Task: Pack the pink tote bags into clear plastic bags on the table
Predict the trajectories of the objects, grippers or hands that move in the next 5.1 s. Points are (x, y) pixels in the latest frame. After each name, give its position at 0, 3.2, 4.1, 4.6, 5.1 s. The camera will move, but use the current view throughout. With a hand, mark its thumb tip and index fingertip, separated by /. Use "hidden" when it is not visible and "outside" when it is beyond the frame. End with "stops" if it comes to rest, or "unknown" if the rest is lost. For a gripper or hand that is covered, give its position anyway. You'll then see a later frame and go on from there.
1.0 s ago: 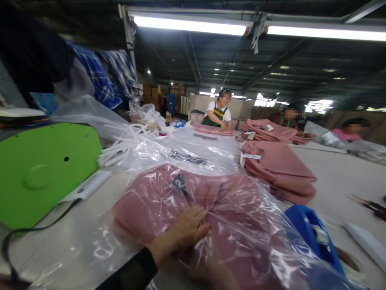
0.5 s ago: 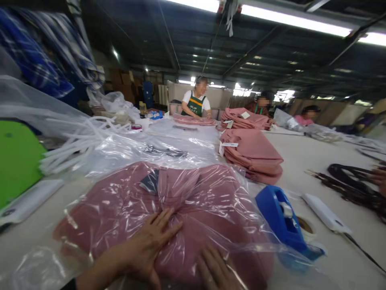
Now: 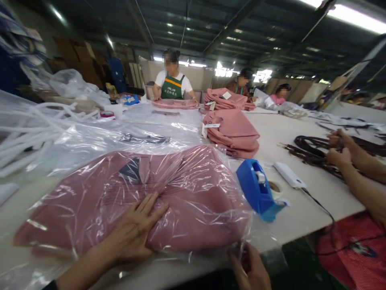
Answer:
pink tote bag: (148, 201) (163, 193) (151, 183) (165, 180) (163, 189)
clear plastic bag: (154, 211) (169, 199) (158, 188) (170, 185) (170, 195)
left hand: (151, 249)/(165, 207) (159, 234)/(167, 194) unknown
right hand: (234, 255)/(235, 244) (206, 182)/(203, 167) (192, 174)/(197, 165) (192, 175)/(197, 167) (188, 176)/(190, 164)

